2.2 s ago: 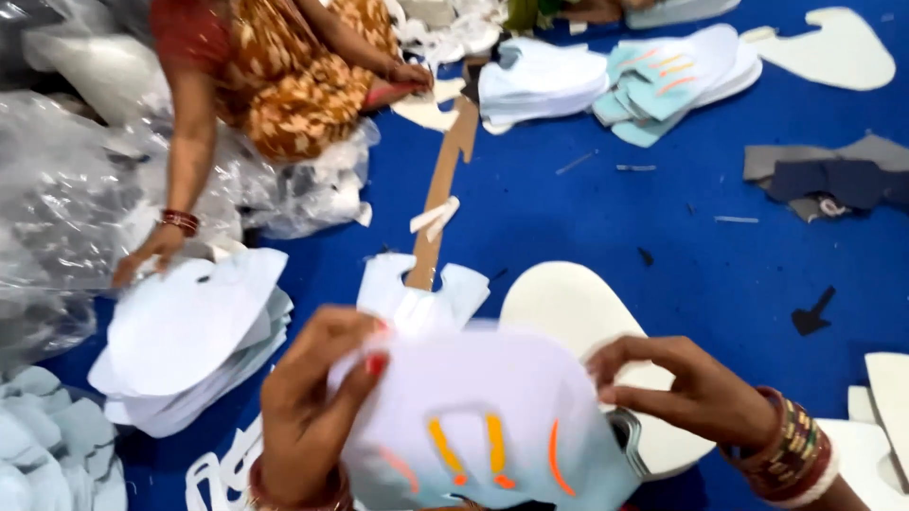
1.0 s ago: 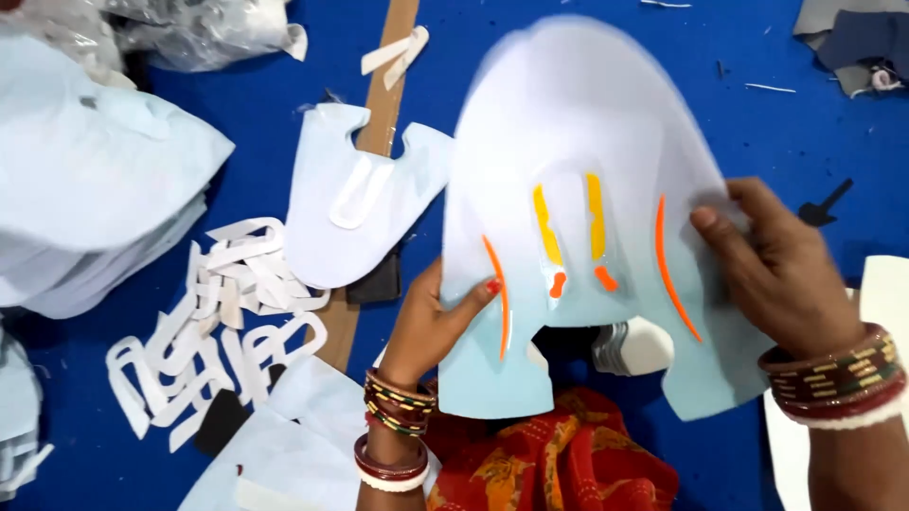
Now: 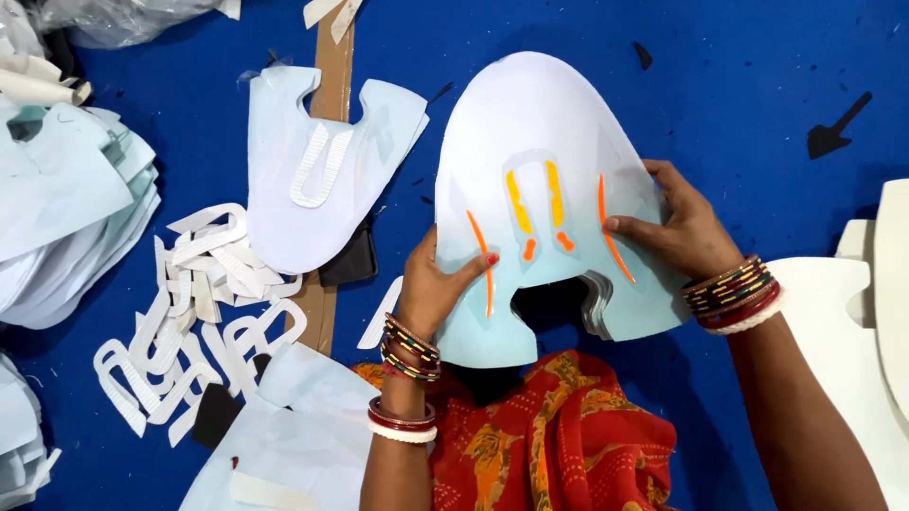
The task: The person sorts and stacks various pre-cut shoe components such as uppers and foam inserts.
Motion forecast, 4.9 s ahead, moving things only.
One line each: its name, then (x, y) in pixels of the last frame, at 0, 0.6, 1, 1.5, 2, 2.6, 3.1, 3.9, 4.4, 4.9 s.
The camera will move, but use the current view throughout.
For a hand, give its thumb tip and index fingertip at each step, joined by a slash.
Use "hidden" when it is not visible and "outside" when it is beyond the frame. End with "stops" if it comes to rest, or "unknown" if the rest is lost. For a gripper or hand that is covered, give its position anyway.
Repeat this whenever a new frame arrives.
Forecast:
left hand: (495, 259)/(470, 223) (496, 258)/(470, 222) (497, 258)/(467, 226) (498, 262)/(471, 231) (499, 261)/(471, 231) (501, 260)/(469, 227) (493, 273)/(455, 225) (477, 336)/(473, 317) (466, 346)/(444, 344) (536, 242)/(494, 189)
right hand: (605, 224)/(634, 170) (602, 225)/(632, 168) (602, 231)/(641, 169) (656, 301)/(645, 274) (654, 303)/(644, 291) (702, 302)/(719, 312) (521, 231)/(527, 171) (510, 293)/(525, 174) (507, 297)/(523, 173) (566, 223)/(585, 158)

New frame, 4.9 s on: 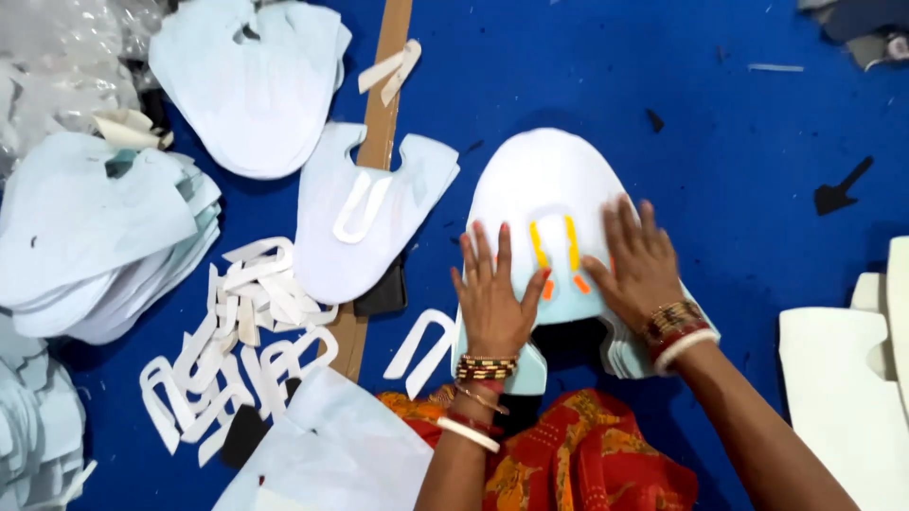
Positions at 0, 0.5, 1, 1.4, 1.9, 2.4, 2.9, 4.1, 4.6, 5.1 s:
white and mint shoe upper with orange stripes: (554, 244) (570, 251) (567, 259) (569, 246) (592, 276) (698, 412) hidden hidden hidden hidden
cream foam insert: hidden hidden hidden outside outside hidden (593, 318) (552, 371) stops
left hand: (556, 282)/(518, 234) (574, 304)/(480, 246) (591, 332)/(487, 253) (594, 333)/(495, 243) (570, 308)/(499, 254) (569, 343)/(541, 317) (517, 337)/(465, 308) unknown
right hand: (585, 266)/(601, 209) (507, 282)/(496, 230) (562, 140)/(576, 150) outside outside unknown

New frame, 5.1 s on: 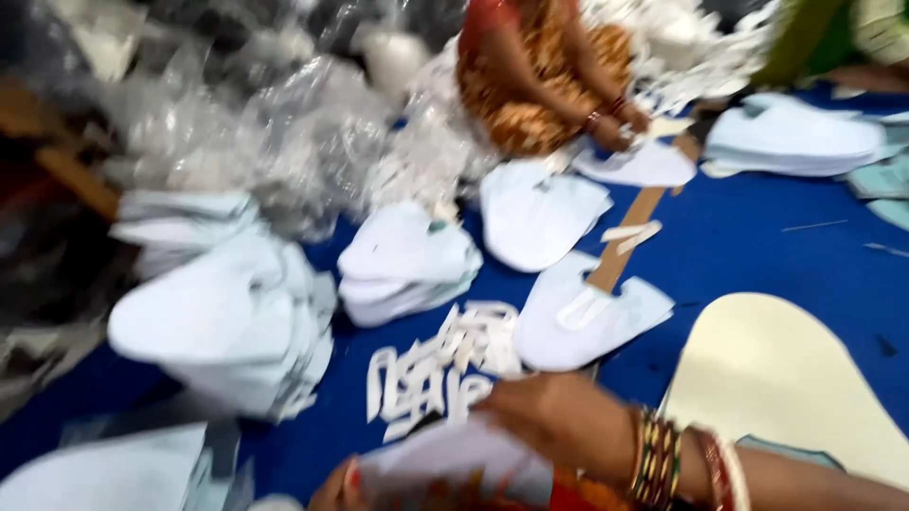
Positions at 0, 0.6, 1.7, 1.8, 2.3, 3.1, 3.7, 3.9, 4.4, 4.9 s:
white and mint shoe upper with orange stripes: (454, 466) (456, 478) (275, 385) (360, 368) (685, 328) outside outside (811, 377) (760, 392) (755, 382)
left hand: (363, 457)/(360, 445) (369, 457)/(374, 457) (247, 316)/(244, 315) (320, 280)/(316, 275) (621, 260)/(624, 253) (807, 324)/(730, 252) (777, 365)/(771, 353) (713, 372)/(707, 350) (702, 410)/(673, 359) (705, 406)/(673, 351)
right hand: (498, 440)/(483, 427) (482, 422)/(448, 395) (534, 505)/(509, 478) (561, 472)/(533, 440) (759, 355)/(780, 263) outside outside outside (862, 455)/(878, 426) (847, 436)/(857, 410)

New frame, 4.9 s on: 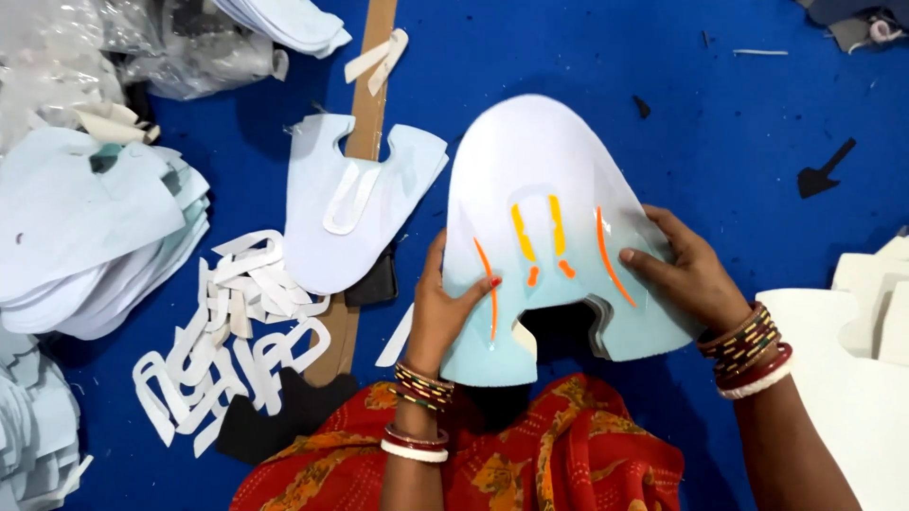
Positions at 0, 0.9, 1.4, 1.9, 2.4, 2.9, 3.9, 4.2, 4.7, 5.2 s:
left hand: (497, 282)/(455, 227) (505, 283)/(457, 232) (504, 282)/(458, 232) (504, 283)/(456, 232) (500, 281)/(453, 232) (501, 281)/(450, 234) (498, 346)/(492, 314) (492, 341)/(490, 322) (496, 342)/(474, 336) (555, 274)/(518, 227)
right hand: (624, 256)/(633, 215) (619, 251)/(631, 215) (617, 250)/(630, 211) (613, 253)/(630, 212) (631, 301)/(643, 223) (634, 305)/(628, 278) (550, 278)/(544, 230) (549, 280)/(546, 231) (549, 279)/(543, 232) (609, 252)/(618, 203)

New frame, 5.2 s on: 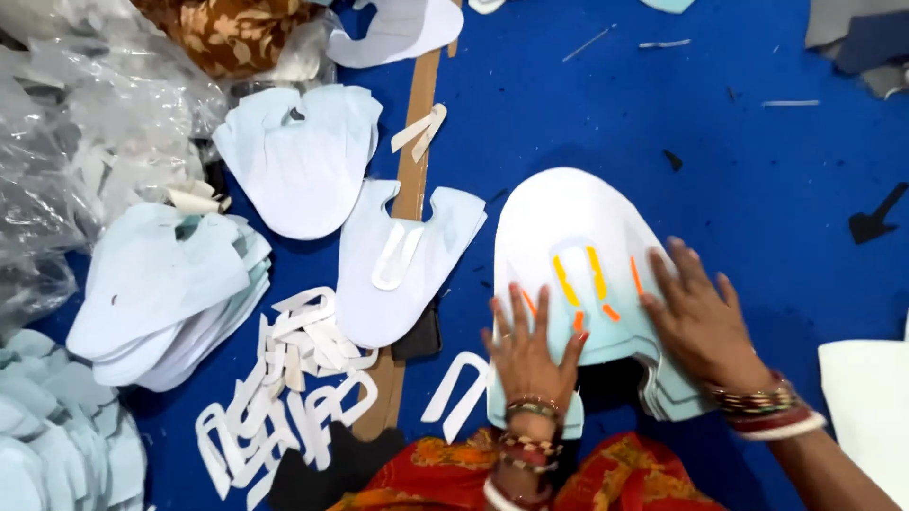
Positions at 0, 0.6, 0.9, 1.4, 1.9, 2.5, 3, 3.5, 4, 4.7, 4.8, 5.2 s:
white and mint shoe upper with orange stripes: (579, 280) (589, 293) (592, 285) (593, 299) (574, 263) (591, 261) hidden hidden hidden hidden hidden hidden
cream foam insert: (873, 405) (873, 405) (873, 405) (873, 405) outside outside (587, 296) (590, 288) (428, 494) stops
left hand: (594, 333)/(552, 286) (595, 354)/(547, 306) (592, 361)/(540, 317) (596, 357)/(517, 312) (578, 329)/(493, 294) (705, 382)/(664, 277) (517, 332)/(498, 309) (493, 363)/(433, 325) outside outside outside outside
right hand: (650, 307)/(655, 256) (553, 183)/(617, 150) (529, 305)/(524, 252) (595, 186)/(613, 210) (900, 483)/outside outside (646, 269)/(658, 256) (680, 283)/(711, 244) (467, 482)/(449, 451) outside outside outside

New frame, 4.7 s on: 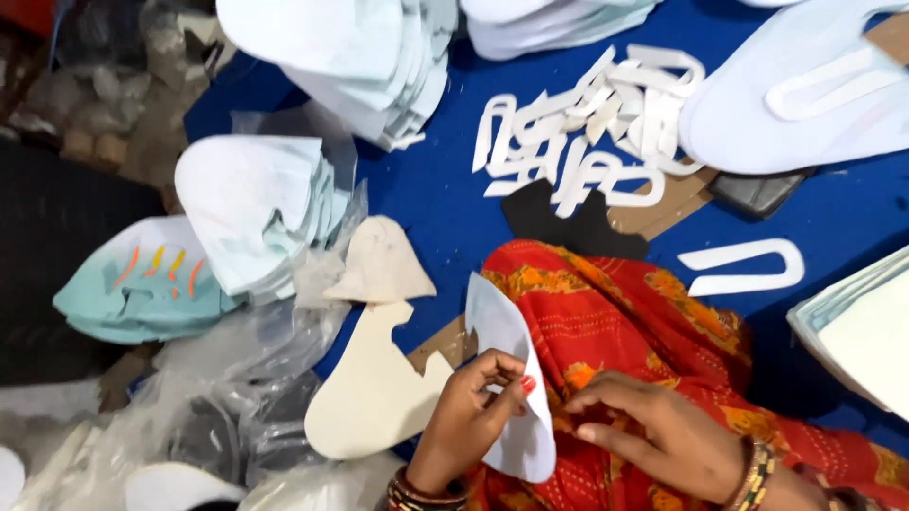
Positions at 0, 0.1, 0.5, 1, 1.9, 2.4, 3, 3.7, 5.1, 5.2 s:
white and mint shoe upper with orange stripes: hidden hidden hidden hidden hidden hidden (353, 304) (262, 298) (813, 267) (828, 282)
pale blue shoe upper with white eyelet backing: (508, 376) (515, 370) (529, 355) (542, 358) (549, 354) (545, 354) (522, 341) (531, 373) (646, 336) (646, 336)
left hand: (530, 385)/(527, 382) (544, 378)/(542, 373) (583, 382)/(587, 378) (554, 373)/(558, 367) (425, 361)/(414, 333) (645, 415)/(595, 356) (245, 307)/(254, 307) (174, 277)/(174, 286) (854, 216)/(837, 226) (814, 224)/(800, 234)
right hand: (590, 434)/(570, 406) (577, 428)/(560, 399) (601, 391)/(596, 388) (611, 371)/(605, 376) (665, 343)/(664, 341) (650, 363)/(639, 322) (606, 376)/(616, 341) (616, 370)/(622, 303) outside outside

